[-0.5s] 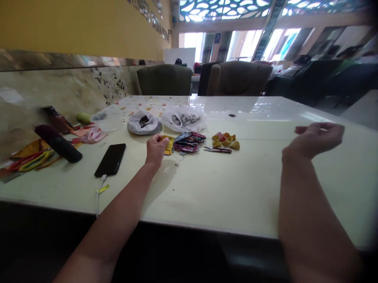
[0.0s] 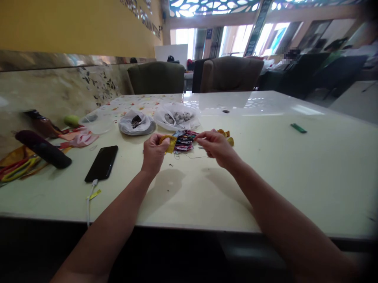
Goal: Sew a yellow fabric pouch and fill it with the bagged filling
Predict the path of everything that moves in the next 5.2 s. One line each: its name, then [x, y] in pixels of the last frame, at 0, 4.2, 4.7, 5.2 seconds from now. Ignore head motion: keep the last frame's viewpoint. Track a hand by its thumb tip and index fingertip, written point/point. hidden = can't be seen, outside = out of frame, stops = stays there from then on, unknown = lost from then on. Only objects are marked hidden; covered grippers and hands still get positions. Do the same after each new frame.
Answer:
right hand: [195, 139]/[195, 141] [254, 158]/[252, 148] [328, 191]/[318, 176] [271, 155]/[266, 151]

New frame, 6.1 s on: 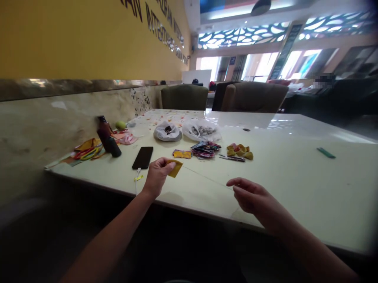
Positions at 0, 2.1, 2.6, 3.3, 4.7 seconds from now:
yellow fabric pouch: [175, 167] [152, 151] [217, 154] [215, 160] [211, 155]
sewing needle with thread: [229, 186] [281, 163] [223, 150] [219, 155] [234, 148]
left hand: [178, 162]/[175, 163] [156, 146]/[153, 145] [223, 150]/[217, 151] [220, 154]/[217, 156] [214, 150]/[210, 152]
right hand: [233, 188]/[231, 190] [284, 146]/[286, 150] [221, 149]/[225, 153] [220, 156]/[220, 159] [232, 148]/[235, 154]

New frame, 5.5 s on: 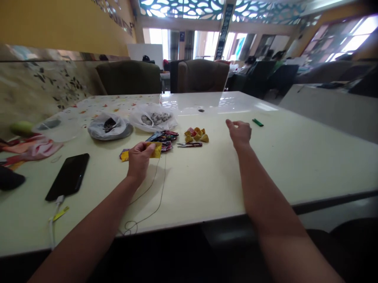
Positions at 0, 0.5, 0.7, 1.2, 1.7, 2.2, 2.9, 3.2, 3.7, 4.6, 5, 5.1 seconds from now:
yellow fabric pouch: [155, 150] [167, 156] [168, 154] [168, 156] [169, 156] [168, 156] [169, 156] [169, 156] [168, 159] [171, 160] [149, 148] [145, 148]
sewing needle with thread: [177, 145] [170, 150] [177, 148] [173, 149] [173, 149] [173, 149] [174, 150] [175, 150] [173, 152] [173, 143] [236, 120] [249, 125]
left hand: [157, 143]/[154, 145] [169, 151]/[168, 152] [169, 149]/[168, 149] [169, 150]/[169, 149] [169, 150]/[169, 150] [168, 150]/[166, 150] [169, 150]/[168, 150] [170, 150]/[168, 150] [171, 152]/[168, 153] [172, 156]/[169, 157] [150, 142]/[146, 143] [148, 142]/[142, 142]

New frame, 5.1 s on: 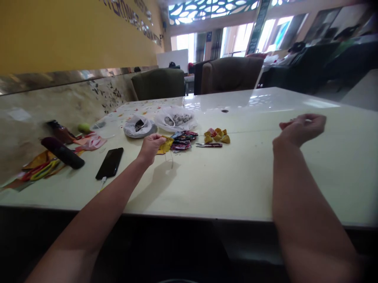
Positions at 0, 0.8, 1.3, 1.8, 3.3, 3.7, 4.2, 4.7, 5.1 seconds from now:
yellow fabric pouch: [166, 145] [175, 146] [169, 145] [170, 144] [178, 150] [177, 150] [182, 152] [184, 153] [185, 155]
sewing needle with thread: [281, 125] [193, 145] [231, 124] hidden [199, 139] [221, 129] [192, 142] [194, 142] [190, 149]
left hand: [168, 139]/[164, 140] [175, 142]/[172, 143] [168, 140]/[165, 143] [170, 140]/[168, 142] [177, 145]/[175, 148] [177, 145]/[174, 147] [182, 146]/[180, 148] [185, 148]/[184, 149] [185, 149]/[185, 150]
right hand: [292, 118]/[292, 115] [189, 147]/[196, 152] [230, 124]/[240, 129] unknown

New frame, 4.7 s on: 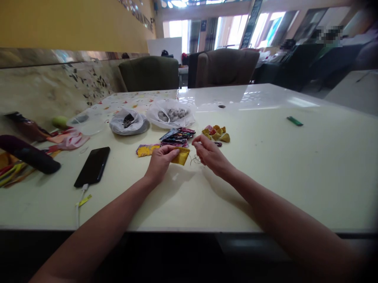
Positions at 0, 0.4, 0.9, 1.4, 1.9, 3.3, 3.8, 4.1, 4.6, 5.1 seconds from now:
yellow fabric pouch: [181, 156] [182, 157] [182, 157] [183, 158] [183, 158] [182, 158] [183, 159] [182, 161] [178, 156] [164, 148]
sewing needle with thread: [193, 142] [188, 151] [187, 151] [187, 150] [187, 150] [187, 150] [187, 150] [184, 150] [223, 132] [314, 118]
left hand: [183, 150]/[181, 151] [183, 151]/[182, 152] [183, 151]/[182, 151] [184, 151]/[182, 151] [183, 151]/[180, 152] [184, 150]/[181, 150] [186, 152]/[182, 154] [189, 155]/[184, 156] [177, 151]/[176, 152] [163, 144]/[162, 144]
right hand: [191, 145]/[193, 148] [189, 151]/[188, 155] [189, 151]/[189, 155] [187, 153]/[185, 152] [188, 153]/[185, 154] [188, 153]/[186, 153] [186, 154]/[186, 153] [185, 153]/[185, 153] [230, 117]/[234, 119] [325, 95]/[317, 112]

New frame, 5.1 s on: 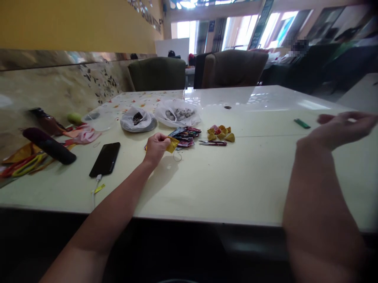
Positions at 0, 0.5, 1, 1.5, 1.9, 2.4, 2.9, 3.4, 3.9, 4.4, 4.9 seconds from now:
yellow fabric pouch: [172, 145] [179, 146] [176, 147] [177, 148] [186, 151] [188, 153] stops
sewing needle with thread: [319, 119] [191, 146] [237, 130] [218, 135] [203, 138] [194, 146] stops
left hand: [171, 140]/[169, 141] [177, 140]/[176, 141] [175, 141]/[173, 142] [176, 142]/[173, 143] [186, 145]/[182, 146] [190, 146]/[185, 146] stops
right hand: [331, 97]/[323, 113] [191, 149]/[191, 148] [241, 119]/[253, 126] unknown

